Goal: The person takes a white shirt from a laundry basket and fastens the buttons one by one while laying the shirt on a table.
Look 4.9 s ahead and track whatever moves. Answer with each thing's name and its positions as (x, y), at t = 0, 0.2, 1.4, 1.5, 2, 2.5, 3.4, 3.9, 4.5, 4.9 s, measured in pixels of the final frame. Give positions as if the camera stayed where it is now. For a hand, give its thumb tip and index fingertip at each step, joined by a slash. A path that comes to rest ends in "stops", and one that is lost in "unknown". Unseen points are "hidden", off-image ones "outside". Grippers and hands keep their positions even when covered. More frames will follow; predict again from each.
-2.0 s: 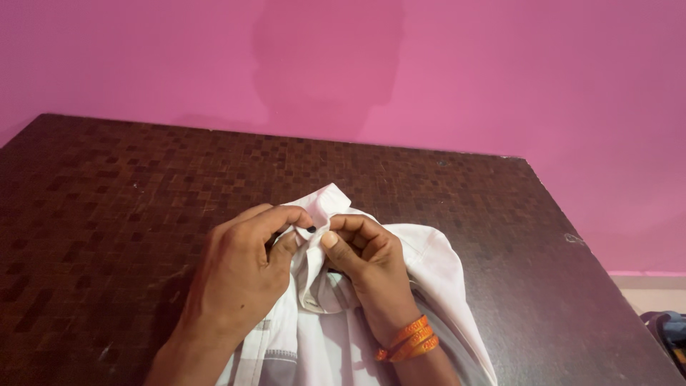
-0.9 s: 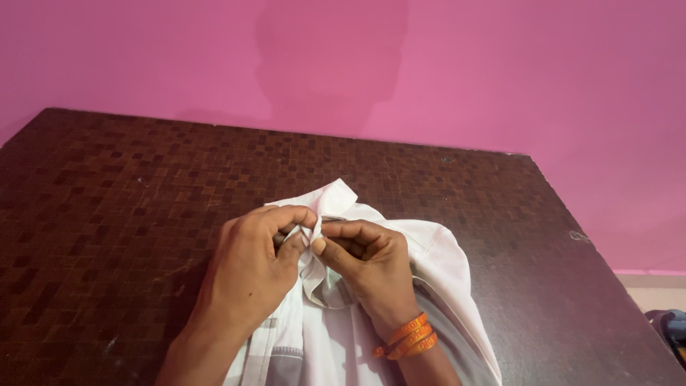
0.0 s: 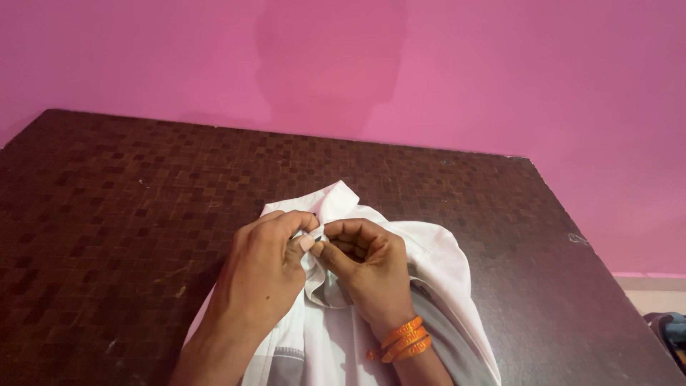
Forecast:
white and grey button-up shirt: (341, 306) (340, 306) (346, 296) (344, 299) (342, 313) (338, 309) (344, 302) (349, 281) (344, 299) (349, 300)
left hand: (304, 241)/(315, 218) (305, 238)/(311, 218) (296, 256)/(296, 262) (299, 257)/(297, 263) (295, 248)/(305, 255) (266, 212)/(266, 199) (286, 216)/(283, 201) (266, 256)/(247, 236) (279, 219)/(265, 213) (298, 228)/(294, 220)
right hand: (318, 245)/(320, 233) (318, 243)/(318, 233) (310, 256)/(311, 247) (309, 257)/(310, 248) (317, 247)/(315, 245) (300, 268)/(306, 251) (331, 236)/(330, 231) (334, 228)/(330, 228) (334, 229)/(331, 231) (335, 224)/(345, 210)

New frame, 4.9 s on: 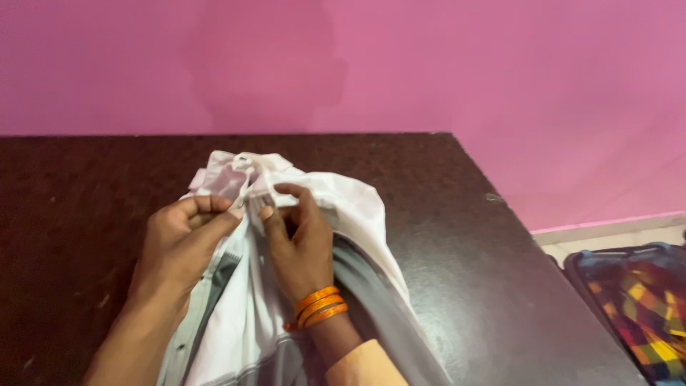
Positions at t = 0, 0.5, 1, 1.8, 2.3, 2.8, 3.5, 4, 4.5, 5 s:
white and grey button-up shirt: (292, 281) (289, 281) (286, 283) (280, 290) stops
left hand: (233, 221)/(230, 214) (242, 219)/(238, 221) (250, 225)/(235, 218) (236, 226)/(228, 218) (219, 232)/(204, 215) (237, 244)/(227, 221) (251, 236)/(232, 234) (225, 217)/(225, 207) (234, 236)/(236, 200) (229, 226)/(235, 205)
right hand: (266, 212)/(276, 197) (260, 221)/(256, 213) (255, 222)/(262, 208) (252, 223)/(251, 214) (253, 231)/(247, 221) (251, 220)/(253, 218) (259, 215)/(255, 223) (256, 219)/(269, 201) (247, 228)/(242, 218) (239, 237)/(237, 236)

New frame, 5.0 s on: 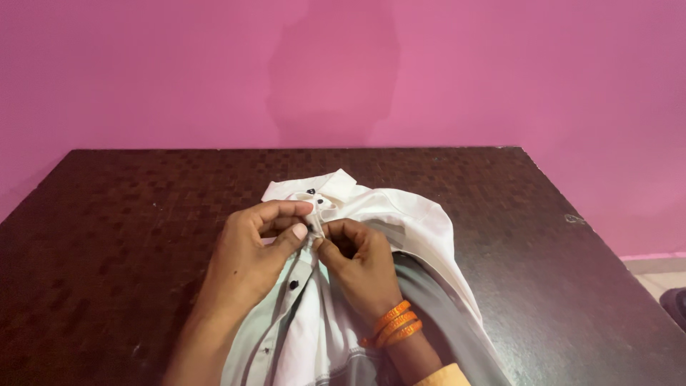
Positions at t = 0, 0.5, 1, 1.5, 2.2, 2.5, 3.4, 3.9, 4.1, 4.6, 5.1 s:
white and grey button-up shirt: (347, 294) (346, 295) (348, 295) (346, 294) (347, 295) (348, 294) (348, 284) stops
left hand: (307, 231)/(311, 212) (310, 225)/(295, 217) (308, 236)/(305, 227) (313, 231)/(307, 224) (312, 227)/(304, 223) (309, 226)/(301, 223) (298, 244)/(292, 235) (302, 240)/(292, 231) (299, 244)/(290, 228) (309, 247)/(295, 230) (306, 244)/(292, 231)
right hand: (315, 242)/(312, 241) (310, 246)/(308, 243) (326, 231)/(338, 211) (322, 234)/(325, 219) (319, 234)/(322, 222) (319, 236)/(319, 225) (315, 242)/(312, 232) (312, 242)/(316, 233) (315, 235)/(315, 232) stops

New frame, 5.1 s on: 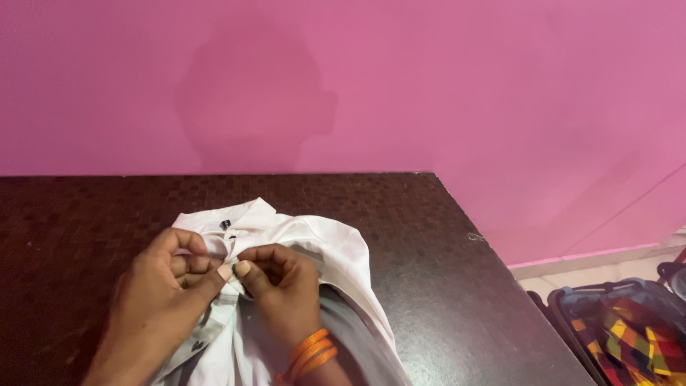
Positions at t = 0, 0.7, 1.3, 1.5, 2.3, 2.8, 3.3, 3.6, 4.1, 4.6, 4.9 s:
left hand: (224, 273)/(209, 259) (225, 263)/(210, 255) (220, 283)/(213, 269) (223, 281)/(215, 268) (222, 280)/(217, 274) (227, 276)/(217, 283) (235, 265)/(232, 262) (239, 271)/(236, 271) (237, 270)/(233, 264) (217, 262)/(215, 269) (179, 243)/(178, 248)
right hand: (240, 266)/(239, 260) (232, 272)/(237, 268) (237, 275)/(243, 275) (235, 275)/(241, 274) (232, 275)/(234, 269) (234, 271)/(237, 260) (245, 256)/(246, 247) (245, 264)/(247, 256) (250, 260)/(260, 246) (248, 256)/(254, 245) (260, 279)/(254, 264)

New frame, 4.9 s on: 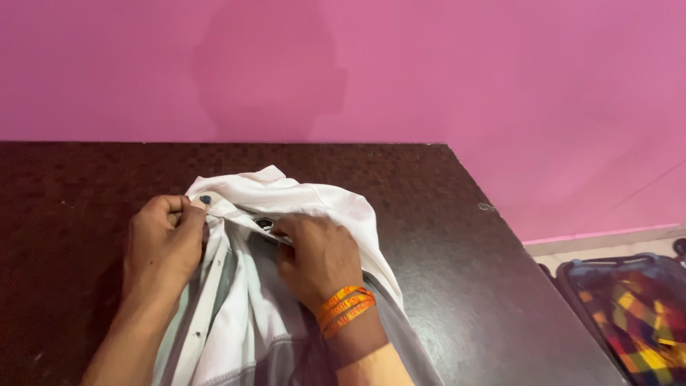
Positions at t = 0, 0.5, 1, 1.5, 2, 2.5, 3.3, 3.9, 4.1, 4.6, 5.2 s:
white and grey button-up shirt: (284, 287) (275, 301) (280, 285) (279, 278) (283, 265) stops
left hand: (206, 210)/(204, 216) (232, 249)/(225, 252) (227, 228)/(222, 218) (225, 212)/(217, 214) (236, 241)/(221, 239) (225, 235)/(220, 232) (250, 236)/(248, 221) (245, 233)/(242, 220) (246, 232)/(243, 220) (250, 235)/(243, 223) (243, 237)/(235, 229)
right hand: (281, 245)/(276, 231) (268, 240)/(253, 219) (264, 243)/(256, 220) (262, 251)/(269, 242) (273, 226)/(276, 229) (286, 224)/(289, 207) (260, 232)/(270, 217) (264, 228)/(270, 219) (260, 234)/(267, 225) (256, 237)/(263, 224) (258, 240)/(258, 227)

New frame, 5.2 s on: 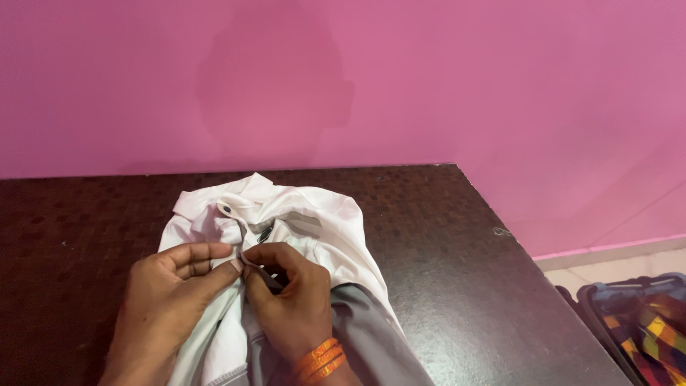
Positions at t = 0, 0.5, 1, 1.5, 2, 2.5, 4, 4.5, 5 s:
white and grey button-up shirt: (281, 291) (281, 290) (282, 289) (282, 290) (281, 290) (281, 291) (278, 304) (282, 299) (277, 295)
left hand: (236, 266)/(228, 256) (231, 270)/(222, 261) (236, 269)/(224, 260) (234, 271)/(226, 260) (239, 264)/(227, 256) (239, 267)/(231, 257) (235, 236)/(232, 225) (228, 280)/(214, 280) (238, 264)/(230, 263)
right hand: (251, 270)/(250, 255) (250, 273)/(243, 259) (261, 264)/(256, 247) (243, 272)/(251, 259) (250, 264)/(256, 252) (253, 262)/(258, 248) (287, 263)/(290, 253) (288, 259)/(289, 256) (258, 266)/(265, 257)

